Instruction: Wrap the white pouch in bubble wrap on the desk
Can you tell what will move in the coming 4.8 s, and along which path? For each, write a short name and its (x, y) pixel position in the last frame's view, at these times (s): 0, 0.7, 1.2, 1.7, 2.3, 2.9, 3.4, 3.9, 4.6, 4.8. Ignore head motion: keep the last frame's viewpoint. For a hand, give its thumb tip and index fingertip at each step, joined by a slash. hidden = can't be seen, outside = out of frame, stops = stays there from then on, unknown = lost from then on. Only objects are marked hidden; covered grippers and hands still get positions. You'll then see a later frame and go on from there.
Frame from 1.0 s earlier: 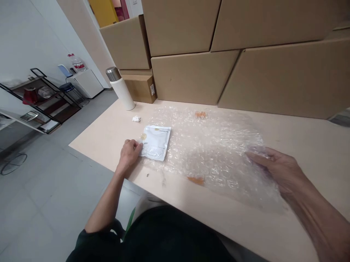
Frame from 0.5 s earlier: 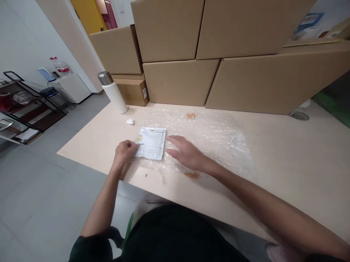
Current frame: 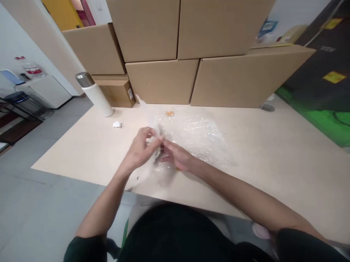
white pouch: (158, 146) (168, 144) (201, 139) (202, 138) (216, 172) (199, 141) (194, 139) stops
clear bubble wrap sheet: (186, 142) (186, 135) (205, 134) (206, 133) (219, 173) (203, 146) (197, 143) stops
right hand: (160, 138)/(153, 143) (173, 137)/(170, 143) (207, 136)/(198, 135) (209, 127)/(213, 129) (216, 156)/(209, 150) (210, 128)/(211, 132) (207, 133)/(209, 123) (201, 154)/(206, 124) (205, 161)/(207, 128) unknown

